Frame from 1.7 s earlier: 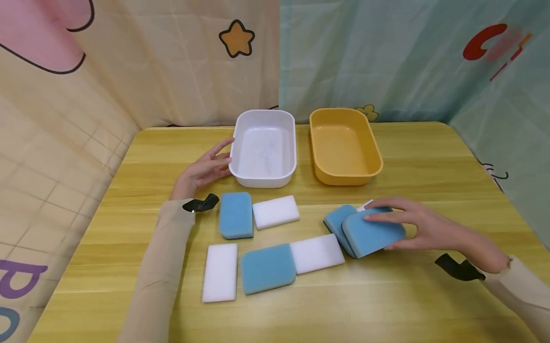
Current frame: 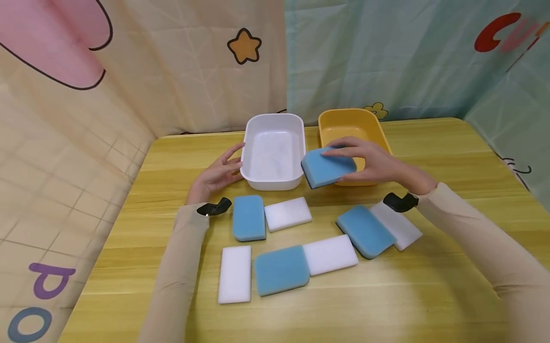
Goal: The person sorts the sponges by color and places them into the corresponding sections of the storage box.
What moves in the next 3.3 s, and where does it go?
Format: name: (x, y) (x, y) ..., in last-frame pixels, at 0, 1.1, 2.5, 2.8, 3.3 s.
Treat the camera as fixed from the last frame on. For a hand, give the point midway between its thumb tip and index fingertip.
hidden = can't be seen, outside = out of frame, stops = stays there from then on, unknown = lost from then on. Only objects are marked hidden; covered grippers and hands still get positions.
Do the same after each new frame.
blue sponge with dark scouring pad: (328, 167) (293, 145) (280, 139) (278, 146) (278, 146)
right hand: (332, 167) (292, 145) (279, 136) (283, 134) (286, 130)

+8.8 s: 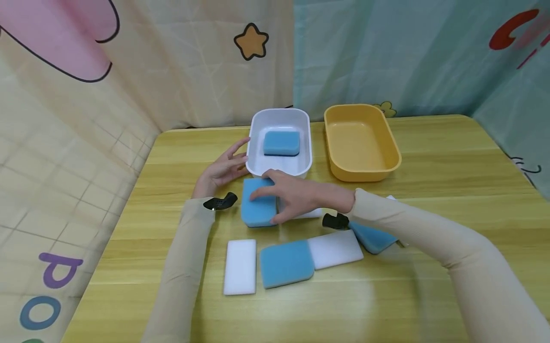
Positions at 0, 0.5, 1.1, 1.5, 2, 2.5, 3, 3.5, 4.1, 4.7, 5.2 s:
blue sponge with dark scouring pad: (259, 202) (256, 195) (254, 184) (256, 173) (267, 155) (275, 147) (276, 144) (280, 136) (284, 130) (288, 129) (289, 130)
white rectangular sponge: (302, 211) (293, 202) (283, 191) (279, 217) stops
right hand: (258, 211) (255, 205) (254, 194) (257, 183) (267, 164) (273, 153) (274, 149) (278, 139) (283, 132) (285, 131) (287, 130)

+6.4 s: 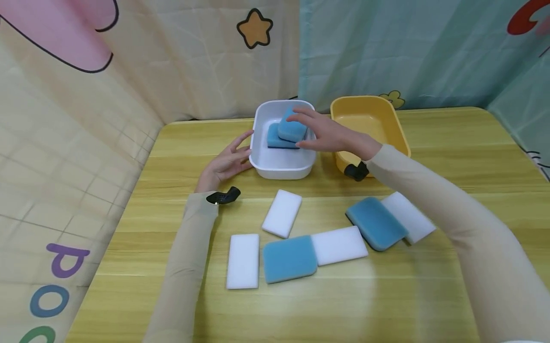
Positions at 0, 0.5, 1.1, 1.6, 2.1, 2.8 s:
right hand: (290, 132) (286, 153) (282, 193) (286, 227) (288, 255) (290, 274)

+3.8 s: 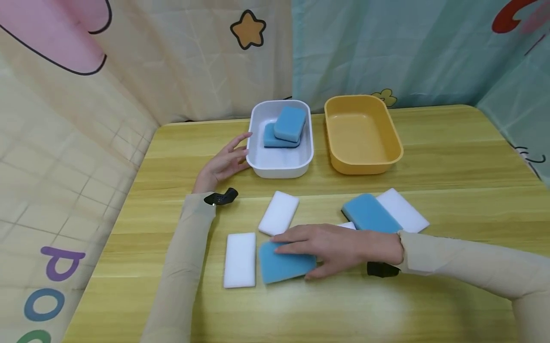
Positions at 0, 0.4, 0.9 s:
blue sponge with dark scouring pad: (288, 260) (286, 249) (288, 223)
right hand: (288, 266) (287, 256) (290, 231)

